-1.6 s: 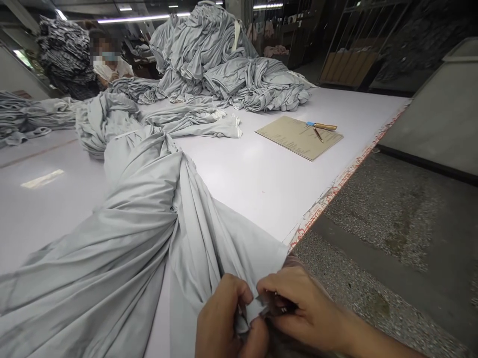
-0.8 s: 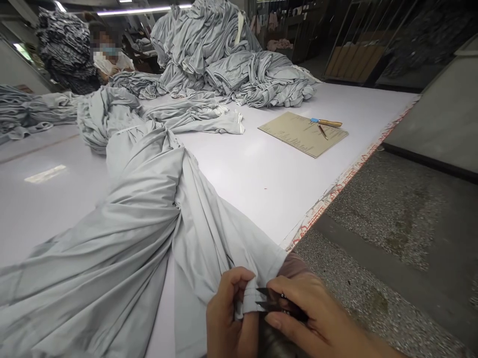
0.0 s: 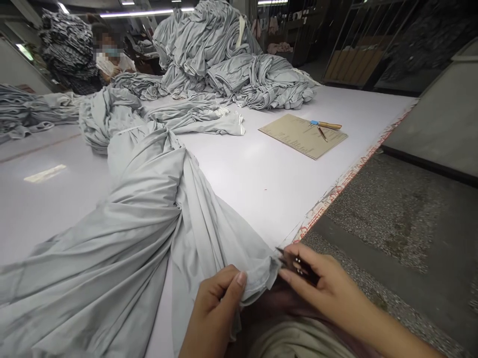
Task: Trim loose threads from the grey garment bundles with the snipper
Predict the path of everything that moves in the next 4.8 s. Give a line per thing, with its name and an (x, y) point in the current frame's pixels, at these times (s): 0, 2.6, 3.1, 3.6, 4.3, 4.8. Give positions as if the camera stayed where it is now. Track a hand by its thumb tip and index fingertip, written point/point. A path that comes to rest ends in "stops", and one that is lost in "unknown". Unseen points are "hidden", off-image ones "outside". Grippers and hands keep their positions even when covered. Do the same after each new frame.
black thread snipper: (297, 266) hidden hidden hidden (215, 180) (213, 215)
tied grey garment bundle: (157, 231) (171, 211) (135, 206) (100, 201) (130, 191) (121, 213)
left hand: (247, 271)/(243, 307) (178, 261)/(182, 245) unknown

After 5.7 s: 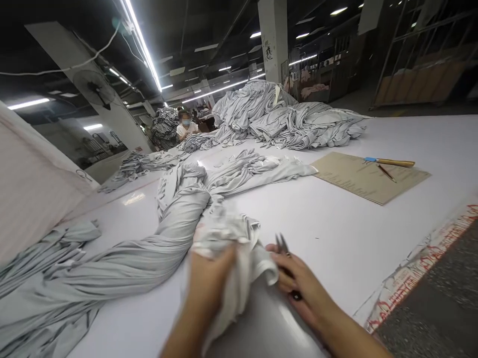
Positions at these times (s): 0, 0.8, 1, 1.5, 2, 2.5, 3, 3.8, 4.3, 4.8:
black thread snipper: (288, 266) (346, 302) (338, 307) (275, 290) (270, 313) (262, 307) (261, 308) (265, 311) (260, 311) (262, 302)
tied grey garment bundle: (190, 234) (199, 237) (200, 237) (197, 240) (194, 243) stops
left hand: (239, 248)/(226, 228) (273, 287)/(267, 263) (277, 280)/(277, 283) (251, 296)/(250, 302) (245, 284)/(241, 285) (242, 288)/(236, 287) (245, 286)/(239, 287) (236, 277)/(243, 305) (234, 275)/(245, 299) (227, 269)/(233, 278)
right hand: (271, 254)/(267, 253) (327, 295)/(319, 297) (318, 292)/(312, 298) (263, 287)/(261, 286) (257, 315)/(259, 318) (251, 307)/(259, 321) (252, 310)/(252, 305) (255, 306)/(257, 315) (251, 307)/(255, 319) (251, 303)/(258, 310)

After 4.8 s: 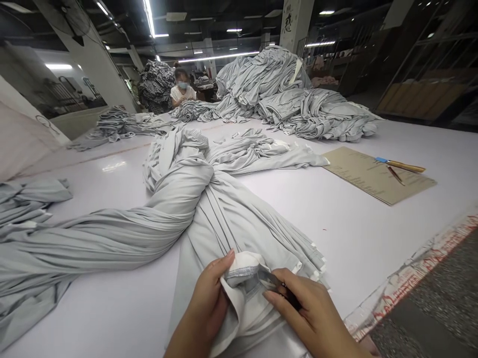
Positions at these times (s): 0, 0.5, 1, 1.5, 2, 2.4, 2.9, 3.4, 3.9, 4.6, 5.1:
black thread snipper: (279, 288) (279, 285) (358, 278) (362, 284) (330, 294) (307, 269) (294, 299) (301, 288) (363, 277) (371, 277) (368, 282)
tied grey garment bundle: (194, 220) (194, 219) (202, 214) (207, 211) (209, 208) (206, 209) (204, 211) (205, 210) (203, 208) (216, 203) (210, 204)
left hand: (242, 251)/(247, 261) (241, 249)/(250, 261) (297, 265)/(292, 261) (300, 272)/(292, 260) (279, 274)/(277, 280) (271, 277)/(263, 282) (267, 272)/(267, 303) (263, 273)/(273, 282) (303, 275)/(304, 280) (299, 275)/(304, 287) (303, 289)/(304, 290)
right hand: (267, 289)/(273, 296) (269, 282)/(270, 295) (344, 274)/(336, 277) (347, 277)/(337, 281) (309, 291)/(314, 296) (292, 264)/(297, 277) (282, 301)/(292, 315) (292, 285)/(292, 295) (348, 271)/(346, 283) (354, 269)/(354, 281) (350, 273)/(352, 288)

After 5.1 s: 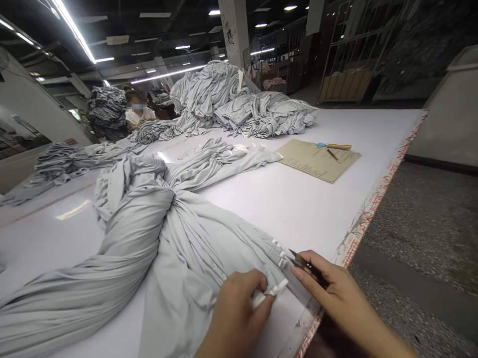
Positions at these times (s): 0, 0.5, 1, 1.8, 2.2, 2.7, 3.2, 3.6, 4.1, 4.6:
black thread snipper: (308, 268) (283, 296) (276, 312) (274, 281) (266, 316) (264, 317) (266, 318) (275, 302) (304, 273) (304, 269)
left hand: (264, 293)/(265, 294) (247, 304)/(252, 306) (236, 298)/(241, 290) (230, 299)/(233, 303) (232, 290)/(231, 327) (233, 289)/(228, 327) (232, 297)/(238, 320) (227, 297)/(239, 304) (267, 286)/(277, 287) (272, 277)/(264, 271)
right hand: (292, 267)/(299, 279) (270, 297)/(273, 304) (260, 315)/(266, 324) (258, 279)/(264, 289) (250, 320)/(263, 332) (250, 317)/(263, 334) (251, 320)/(258, 332) (259, 302)/(267, 312) (288, 272)/(298, 284) (289, 268)/(298, 279)

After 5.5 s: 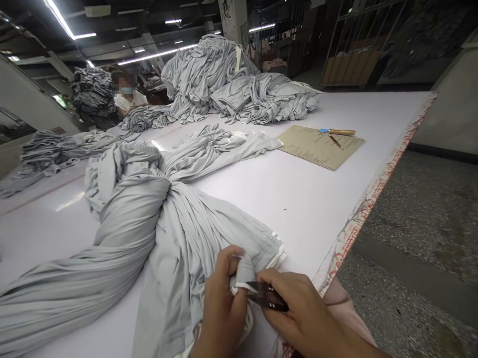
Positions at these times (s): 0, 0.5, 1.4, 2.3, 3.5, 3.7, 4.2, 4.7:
black thread snipper: (265, 295) (260, 289) (266, 259) (266, 290) (311, 254) (311, 252) (309, 255) (253, 268)
tied grey garment bundle: (157, 230) (151, 232) (151, 233) (150, 234) (159, 224) (166, 221) (160, 226) (153, 230)
left hand: (243, 280)/(243, 255) (238, 274)/(232, 276) (228, 269)/(222, 303) (229, 269)/(233, 288) (269, 254)/(274, 262) (239, 251)/(233, 269) (253, 249)/(256, 257) (229, 281)/(229, 286)
right hand: (267, 298)/(265, 302) (247, 290)/(255, 305) (253, 258)/(258, 265) (253, 288)/(260, 304) (295, 251)/(301, 263) (298, 249)/(304, 262) (294, 253)/(301, 265) (245, 273)/(242, 266)

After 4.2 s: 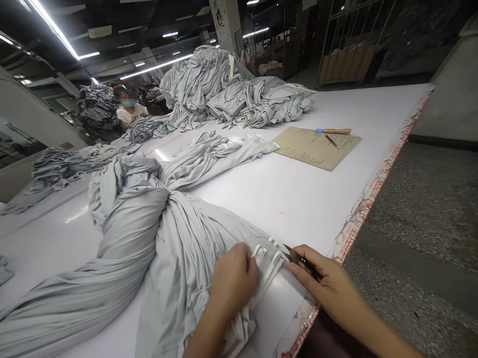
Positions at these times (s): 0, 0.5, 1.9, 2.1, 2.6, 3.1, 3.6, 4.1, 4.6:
black thread snipper: (302, 263) (248, 277) (232, 294) (231, 287) (235, 291) (234, 299) (234, 296) (273, 259) (280, 261)
tied grey garment bundle: (156, 238) (149, 243) (144, 250) (143, 249) (142, 249) (142, 252) (141, 252) (143, 247) (148, 241)
left hand: (249, 257)/(252, 264) (225, 290)/(223, 297) (215, 295)/(211, 284) (205, 285)/(206, 279) (200, 280)/(208, 305) (204, 278)/(205, 309) (200, 280)/(209, 303) (219, 284)/(226, 303) (211, 285)/(199, 294)
right hand: (287, 261)/(295, 273) (239, 282)/(237, 275) (217, 305)/(224, 298) (228, 290)/(223, 294) (219, 295)/(232, 303) (222, 300)/(235, 309) (222, 295)/(235, 310) (260, 260)/(271, 272) (268, 260)/(276, 272)

